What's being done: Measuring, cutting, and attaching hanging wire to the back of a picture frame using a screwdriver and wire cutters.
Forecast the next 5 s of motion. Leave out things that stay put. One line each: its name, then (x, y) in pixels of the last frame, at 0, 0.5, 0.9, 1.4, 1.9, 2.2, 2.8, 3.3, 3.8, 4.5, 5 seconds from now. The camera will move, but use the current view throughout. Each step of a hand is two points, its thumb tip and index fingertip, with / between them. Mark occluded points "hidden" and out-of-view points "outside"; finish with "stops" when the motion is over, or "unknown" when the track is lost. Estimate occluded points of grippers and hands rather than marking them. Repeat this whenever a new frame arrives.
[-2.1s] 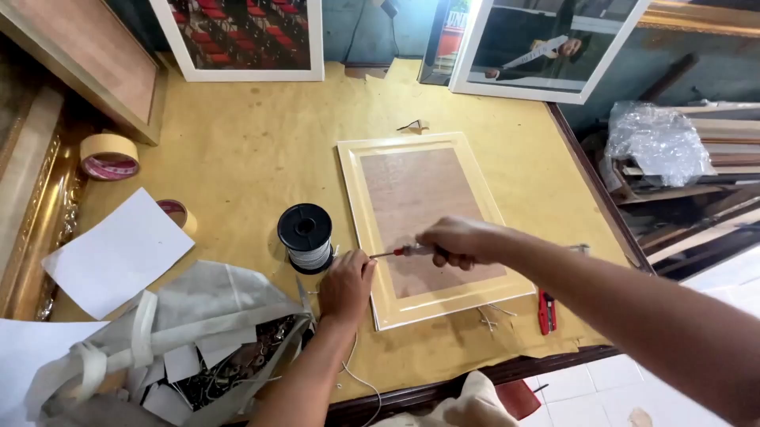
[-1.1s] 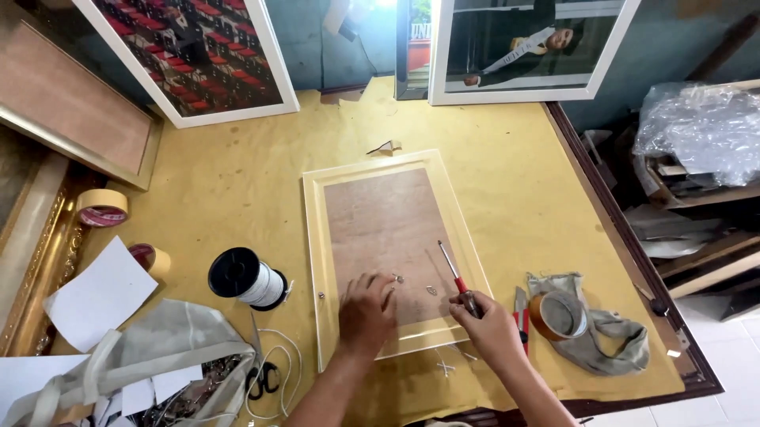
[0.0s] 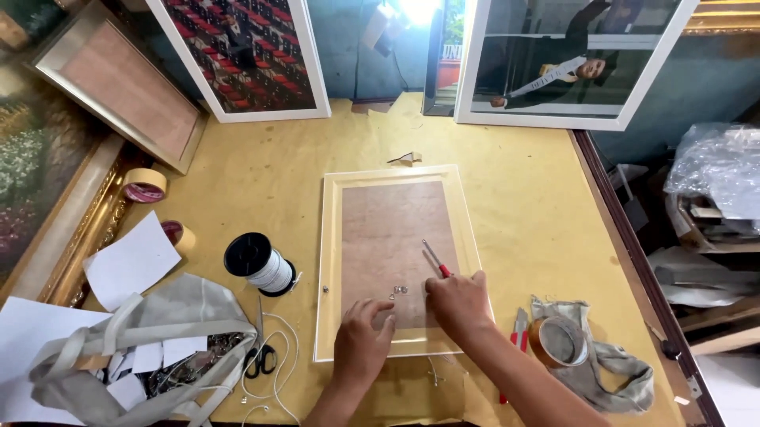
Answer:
small metal ring hanger: hidden hidden hidden hidden (390, 301) (386, 300) (380, 296) (378, 299) (371, 296) (373, 309) (378, 302)
left hand: (391, 317)/(393, 306) (371, 308)/(375, 296) (368, 309)/(372, 298) (365, 301)/(367, 290) (374, 309)/(374, 303) (371, 309)/(374, 298) (367, 306)/(370, 303) (364, 307)/(367, 304) (363, 302)/(364, 302) (368, 312)/(370, 304) (342, 298)/(344, 296)
right hand: (444, 293)/(437, 304) (429, 295)/(429, 297) (423, 293)/(422, 290) (411, 295)/(408, 298) (385, 300)/(386, 290) (381, 303)/(386, 288) (380, 303)/(384, 299) (375, 303)/(390, 297) (367, 301)/(364, 301) (376, 311)/(369, 311) (382, 295)/(387, 292)

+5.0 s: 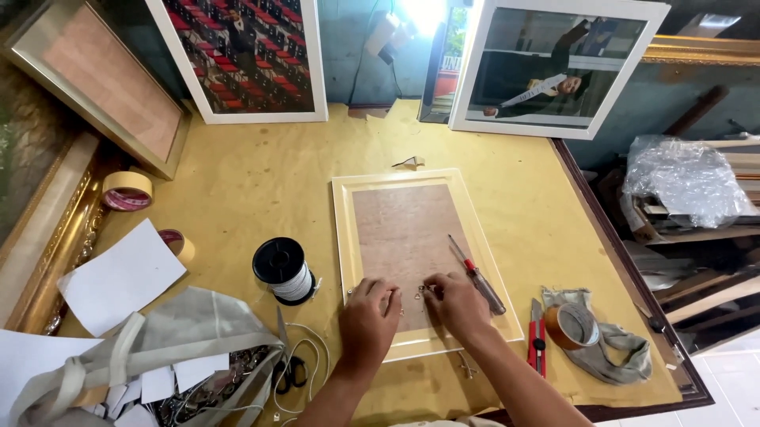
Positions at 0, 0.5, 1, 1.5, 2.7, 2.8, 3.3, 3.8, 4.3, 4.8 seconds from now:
small metal ring hanger: (419, 297) (397, 312) (397, 312) (397, 312) (397, 312) (397, 312) (397, 312) (397, 308) (397, 303) (417, 303)
small metal hanger clip: (423, 288) (416, 288) (415, 286) (420, 288) (418, 287) (411, 289) (370, 303) (369, 306) (382, 306) (410, 310)
small screw: hidden (400, 287) (412, 288) (418, 290) (416, 288) (409, 290) (367, 304) (366, 307) (379, 307) hidden
left hand: (395, 294)/(396, 291) (400, 287)/(400, 289) (412, 287)/(400, 291) (420, 293)/(417, 283) (416, 290)/(414, 293) (408, 290)/(408, 296) (369, 308)/(370, 313) (365, 311)/(366, 316) (379, 314)/(379, 319) (410, 314)/(408, 318)
right hand: (423, 289)/(424, 287) (417, 290)/(423, 295) (417, 298)/(416, 289) (427, 295)/(427, 285) (427, 292)/(438, 292) (421, 292)/(432, 293) (399, 308)/(400, 297) (394, 313)/(394, 305) (399, 302)/(413, 295) (422, 306)/(434, 300)

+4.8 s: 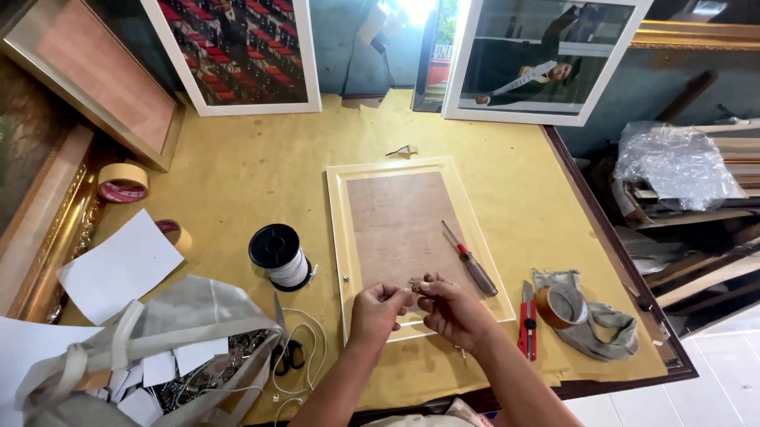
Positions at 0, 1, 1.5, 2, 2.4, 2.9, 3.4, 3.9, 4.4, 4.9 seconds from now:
small metal ring hanger: (416, 285) (390, 284) (399, 279) (413, 280) (417, 282) hidden hidden hidden (402, 272) (401, 278)
small metal hanger clip: (410, 291) (399, 283) (394, 279) (404, 280) (412, 281) (390, 277) (383, 273) (388, 270) (390, 275) (397, 279)
left hand: (409, 296)/(408, 299) (385, 281)/(385, 289) (391, 279)/(389, 291) (405, 280)/(402, 288) (414, 283)/(407, 292) (386, 280)/(386, 288) (378, 274)/(378, 284) (382, 271)/(384, 282) (386, 275)/(386, 286) (393, 280)/(392, 290)
right hand: (421, 288)/(433, 282) (392, 289)/(399, 278) (400, 283)/(404, 277) (418, 282)/(421, 271) (416, 285)/(423, 280) (409, 276)/(416, 275) (415, 276)/(410, 271) (415, 277)/(409, 272) (399, 279)/(409, 266) (407, 275)/(411, 262)

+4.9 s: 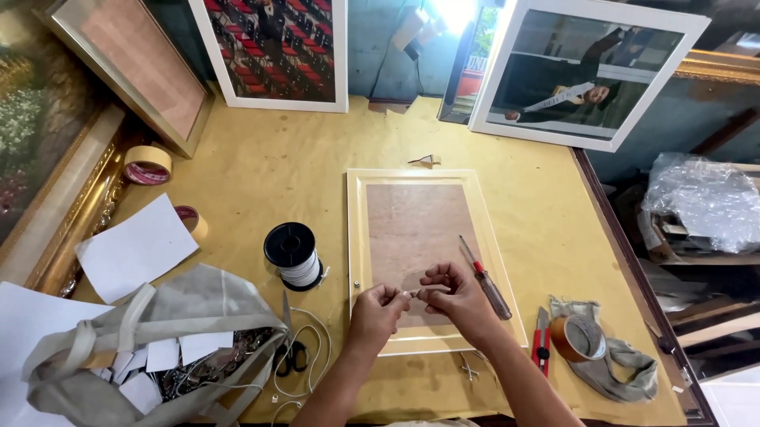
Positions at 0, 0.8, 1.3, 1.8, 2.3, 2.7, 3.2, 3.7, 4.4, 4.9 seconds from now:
small metal ring hanger: (416, 293) (415, 308) (424, 310) (431, 309) (434, 304) (439, 310) (446, 305) (438, 299) (420, 293) hidden
small metal hanger clip: (411, 293) hidden hidden hidden hidden hidden hidden (434, 302) hidden hidden
left hand: (407, 294)/(405, 305) (414, 310)/(410, 313) (417, 315)/(416, 319) (429, 309)/(424, 316) (432, 306)/(426, 312) (435, 310)/(432, 307) (448, 310)/(433, 316) (432, 310)/(431, 315) (415, 296)/(416, 297) (269, 327)/(271, 323)
right hand: (423, 291)/(428, 278) (428, 311)/(419, 288) (434, 314)/(429, 289) (438, 311)/(443, 294) (438, 300)/(430, 288) (443, 313)/(436, 288) (443, 306)/(456, 299) (440, 305)/(469, 298) (421, 293)/(440, 290) (324, 321)/(322, 319)

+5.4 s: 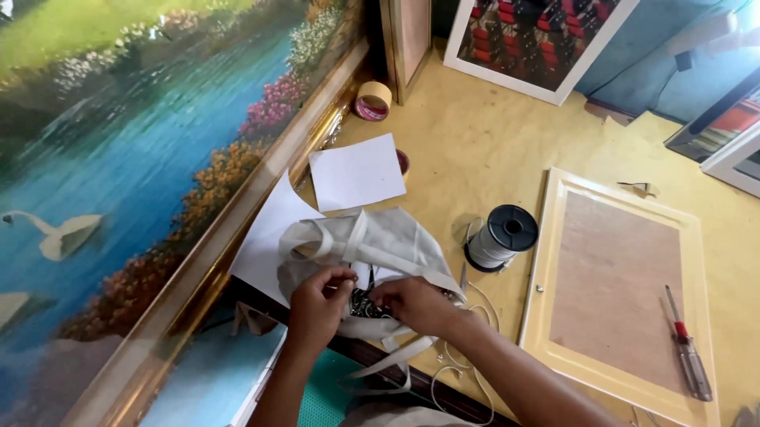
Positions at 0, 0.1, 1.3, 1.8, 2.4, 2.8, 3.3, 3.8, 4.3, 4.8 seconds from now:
small metal hanger clip: hidden hidden hidden hidden hidden hidden hidden (377, 257) (443, 274) (509, 290)
left hand: (350, 283)/(356, 277) (347, 287)/(355, 284) (355, 278)/(361, 273) (354, 281)/(360, 277) (356, 282)/(361, 279) (359, 283)/(367, 265) (358, 285)/(365, 266) (370, 259)/(377, 258) (435, 277)/(438, 275) (506, 294)/(506, 293)
right hand: (396, 303)/(373, 305) (398, 287)/(370, 275) (408, 277)/(402, 272) (377, 274)/(380, 267) (403, 266)/(392, 260) (400, 269)/(392, 249) (386, 260)/(385, 259) (391, 261)/(380, 260) (454, 283)/(448, 278) (512, 294)/(512, 292)

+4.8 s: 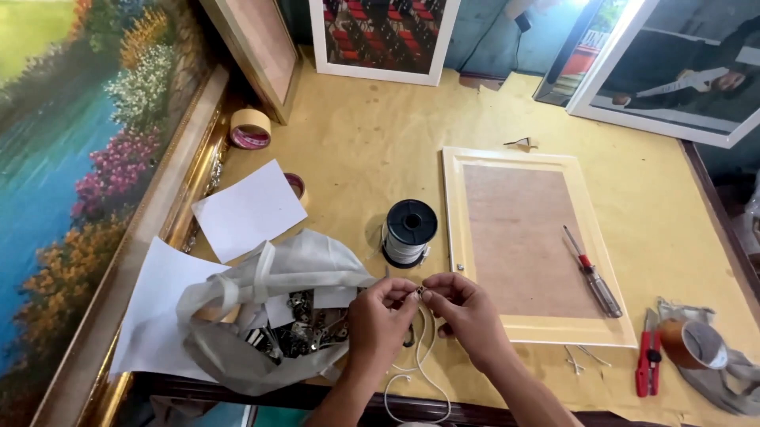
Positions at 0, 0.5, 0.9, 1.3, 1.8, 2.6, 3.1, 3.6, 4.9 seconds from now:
small metal hanger clip: (420, 289) (563, 293) (589, 291) (579, 280) (599, 288) (607, 297) (606, 296) (615, 289) (606, 292)
left hand: (416, 296)/(417, 294) (572, 299)/(569, 304) (591, 300)/(603, 300) (583, 286)/(588, 293) (602, 291)/(604, 301) (604, 305)/(610, 294) (611, 301)/(610, 294) (618, 297)/(624, 292) (603, 299)/(607, 298)
right hand: (424, 293)/(425, 289) (558, 298)/(553, 294) (584, 295)/(580, 295) (573, 285)/(569, 290) (599, 287)/(589, 298) (616, 298)/(605, 296) (614, 301)/(607, 299) (616, 292)/(602, 296) (623, 293)/(605, 297)

